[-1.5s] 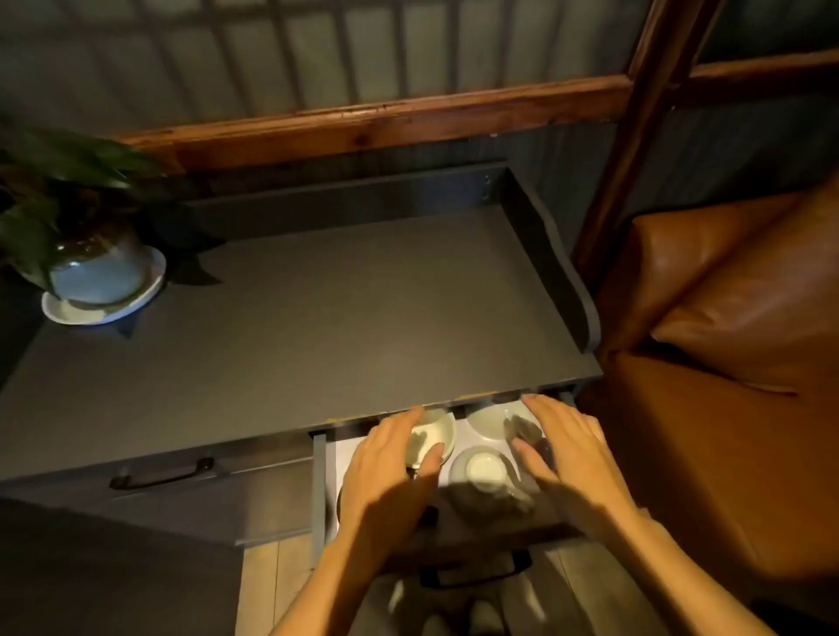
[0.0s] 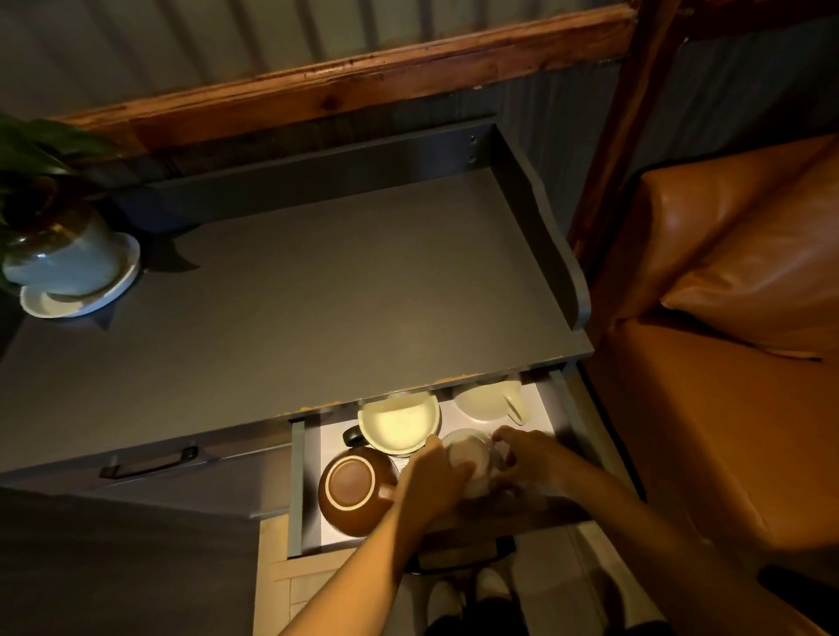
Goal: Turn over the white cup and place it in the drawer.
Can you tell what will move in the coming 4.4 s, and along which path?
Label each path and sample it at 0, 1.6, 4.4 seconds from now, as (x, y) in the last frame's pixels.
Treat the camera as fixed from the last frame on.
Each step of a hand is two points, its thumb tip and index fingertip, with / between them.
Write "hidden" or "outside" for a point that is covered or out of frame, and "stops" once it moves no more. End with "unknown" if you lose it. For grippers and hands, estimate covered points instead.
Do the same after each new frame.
small white cup: (469, 460) (486, 467) (489, 464)
left hand: (469, 455)/(447, 443) (478, 430)/(475, 459) unknown
right hand: (484, 474)/(484, 441) (481, 459)/(495, 441) (497, 473)/(505, 439)

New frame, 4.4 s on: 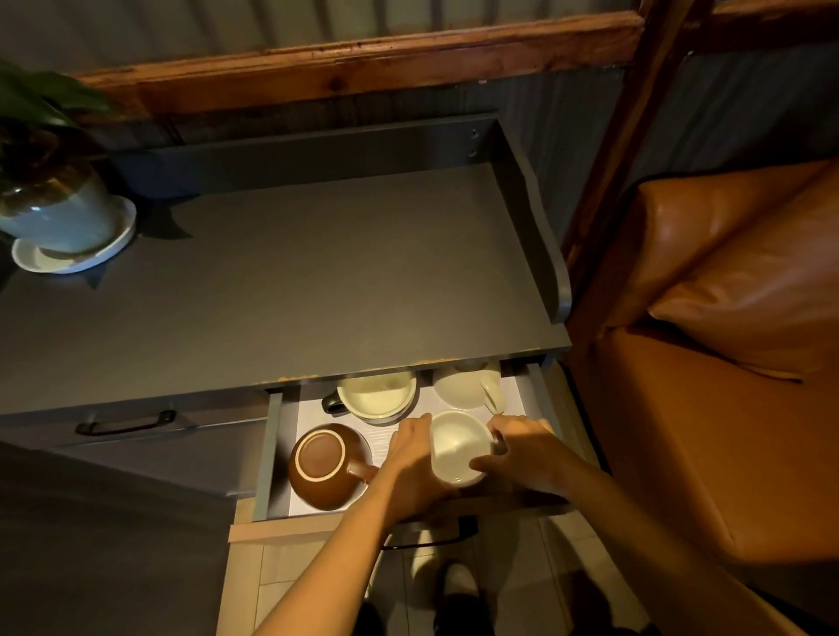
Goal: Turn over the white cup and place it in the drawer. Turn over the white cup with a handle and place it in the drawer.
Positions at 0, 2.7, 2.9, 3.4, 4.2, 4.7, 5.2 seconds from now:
small white cup: (460, 449) (486, 467) stops
white cup with handle: (467, 386) (468, 393) (468, 394) (478, 391) (480, 409) (472, 417) (455, 432)
right hand: (466, 457)/(478, 426) (491, 407)/(497, 400) (493, 402)/(501, 396) (505, 391)/(512, 396) (524, 417)/(510, 418) (520, 429)/(507, 446) (508, 454)/(498, 436)

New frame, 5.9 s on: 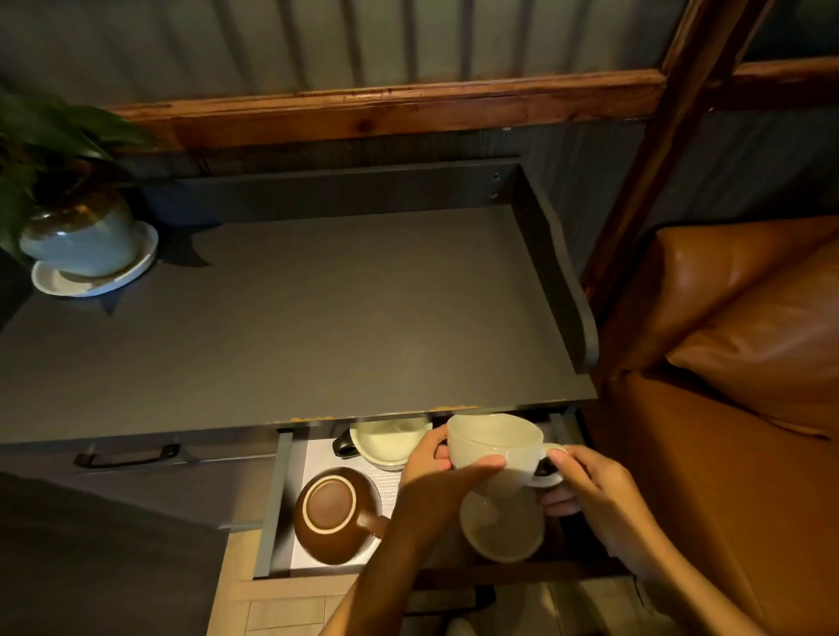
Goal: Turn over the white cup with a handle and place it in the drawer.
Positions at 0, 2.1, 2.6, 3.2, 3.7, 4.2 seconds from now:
white cup with handle: (496, 450) (481, 437) stops
left hand: (498, 452)/(464, 416) (497, 475)/(475, 444) (501, 507)/(490, 467) (495, 514)/(496, 454) (488, 506)/(486, 462) (443, 499)/(440, 460)
right hand: (546, 452)/(533, 448) (482, 486)/(495, 459) (501, 516)/(511, 464) (508, 471)/(503, 488) (507, 544)/(511, 487) (476, 510)/(474, 453)

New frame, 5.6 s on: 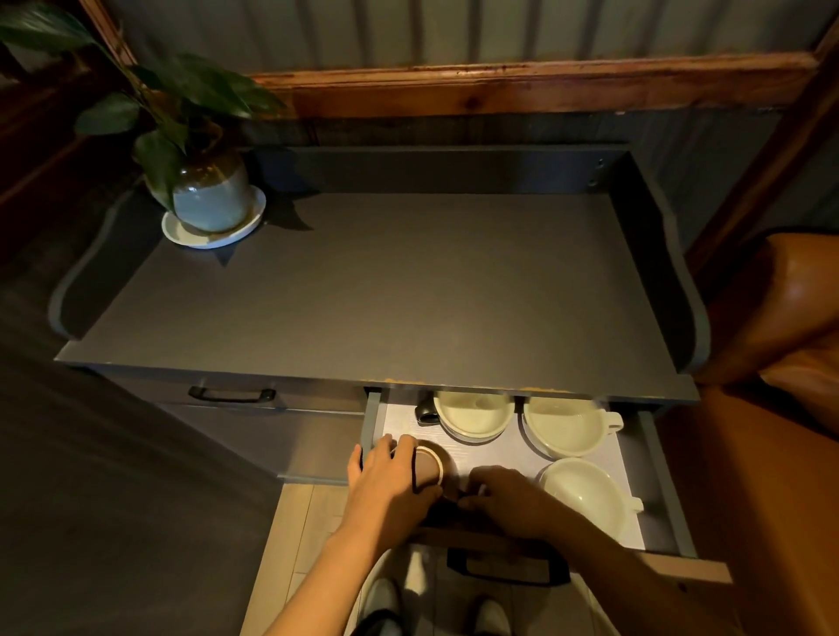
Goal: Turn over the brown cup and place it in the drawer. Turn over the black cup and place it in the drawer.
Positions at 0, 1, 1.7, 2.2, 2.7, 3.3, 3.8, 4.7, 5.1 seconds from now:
brown cup with white interior: (426, 472) (426, 454) (429, 455) (430, 462) (431, 466) (438, 473) stops
left hand: (436, 471)/(417, 433) (421, 414)/(394, 423) (439, 449)/(400, 423) (431, 452)/(405, 455) (419, 451)/(400, 473) (418, 461)/(394, 463) (406, 464)/(395, 442) (407, 446)/(400, 431) (437, 410)/(424, 393)
right hand: (457, 499)/(459, 495) (458, 474)/(459, 462) (466, 483)/(466, 447) (466, 495)/(463, 460) (490, 481)/(477, 472) (463, 503)/(466, 475) (472, 488)/(468, 474) (461, 501)/(466, 475) (480, 430)/(475, 421)

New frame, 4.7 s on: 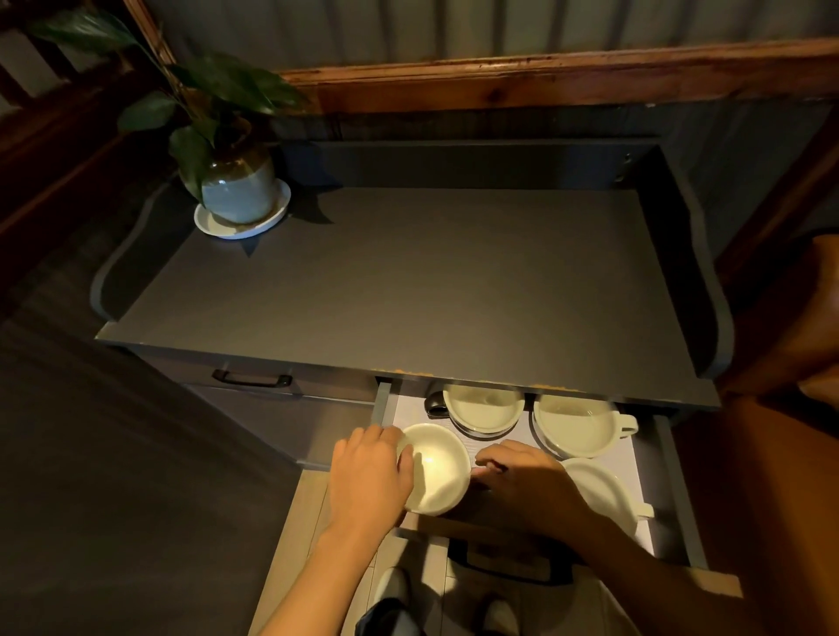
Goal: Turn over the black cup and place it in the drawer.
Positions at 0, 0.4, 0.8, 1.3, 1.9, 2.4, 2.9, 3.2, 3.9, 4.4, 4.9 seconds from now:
black cup with white interior: (484, 410) (484, 410) (482, 412) (487, 412) (496, 428) (492, 423) (500, 435) (499, 446) (479, 429) (499, 434) (492, 416)
left hand: (412, 435)/(407, 421) (445, 403)/(434, 386) (440, 401)/(440, 392) (432, 394)/(448, 387) (452, 405)/(459, 397) (456, 433)/(458, 425) (453, 444)/(451, 441) (450, 418)/(469, 431) (451, 440)/(435, 418) (474, 423)/(472, 420) (485, 429)/(475, 401)
right hand: (464, 494)/(472, 469) (488, 425)/(484, 417) (497, 451)/(500, 445) (484, 412)/(498, 440) (527, 429)/(516, 423) (519, 432)/(521, 402) (545, 426)/(507, 425) (545, 414)/(502, 420) (537, 455)/(538, 446) (560, 456)/(548, 455) (546, 432)/(531, 435)

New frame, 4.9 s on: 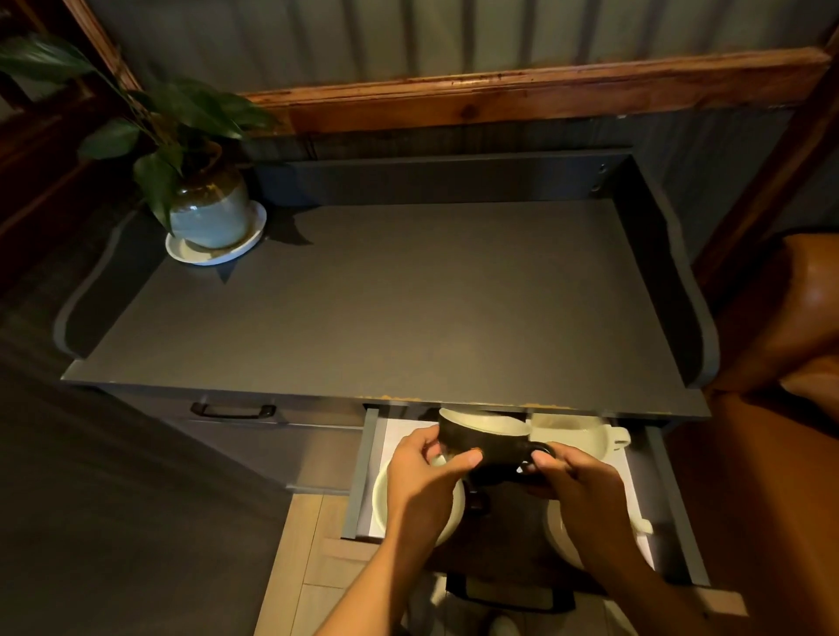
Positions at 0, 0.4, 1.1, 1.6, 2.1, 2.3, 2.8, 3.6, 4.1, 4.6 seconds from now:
black cup with white interior: (484, 442) (477, 433) (453, 429) (456, 433) (455, 431) (447, 430) (434, 427) stops
left hand: (478, 454)/(466, 425) (481, 446)/(452, 415) (451, 446)/(425, 425) (456, 467)/(438, 427) (452, 473)/(447, 432) (451, 467)/(448, 433) (446, 485)/(436, 447) (442, 474)/(435, 425) (445, 496)/(435, 431) (447, 501)/(450, 446)
right hand: (539, 453)/(525, 458) (525, 435)/(521, 436) (487, 448)/(491, 445) (485, 459)/(497, 446) (491, 494)/(488, 439) (478, 486)/(482, 434) (478, 473)/(473, 418) (482, 471)/(482, 419) (457, 486)/(471, 484) (475, 490)/(474, 483)

